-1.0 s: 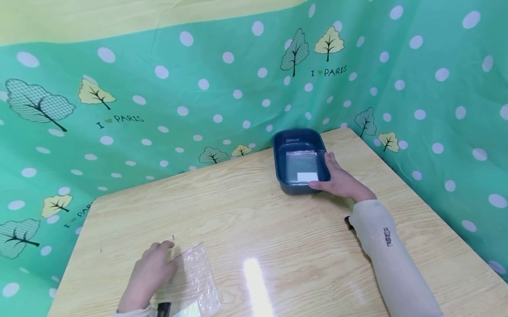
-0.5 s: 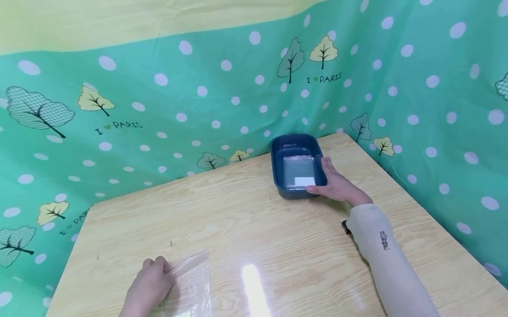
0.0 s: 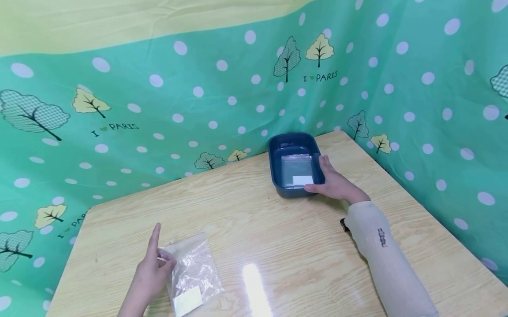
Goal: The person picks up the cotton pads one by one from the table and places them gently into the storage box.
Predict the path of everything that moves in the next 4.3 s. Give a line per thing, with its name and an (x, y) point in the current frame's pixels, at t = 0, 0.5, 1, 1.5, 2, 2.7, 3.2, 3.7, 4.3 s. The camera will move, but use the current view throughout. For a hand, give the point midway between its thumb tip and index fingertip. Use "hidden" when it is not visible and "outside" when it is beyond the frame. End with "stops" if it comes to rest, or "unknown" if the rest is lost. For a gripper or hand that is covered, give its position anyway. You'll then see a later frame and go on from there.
clear plastic bag with a white cotton pad: (193, 273) (190, 256) (186, 245) (201, 224) (229, 192) (269, 157) (289, 156) (298, 162) (299, 162)
left hand: (162, 245) (171, 245) (166, 233) (185, 210) (215, 181) (252, 142) (276, 142) (285, 148) (287, 147)

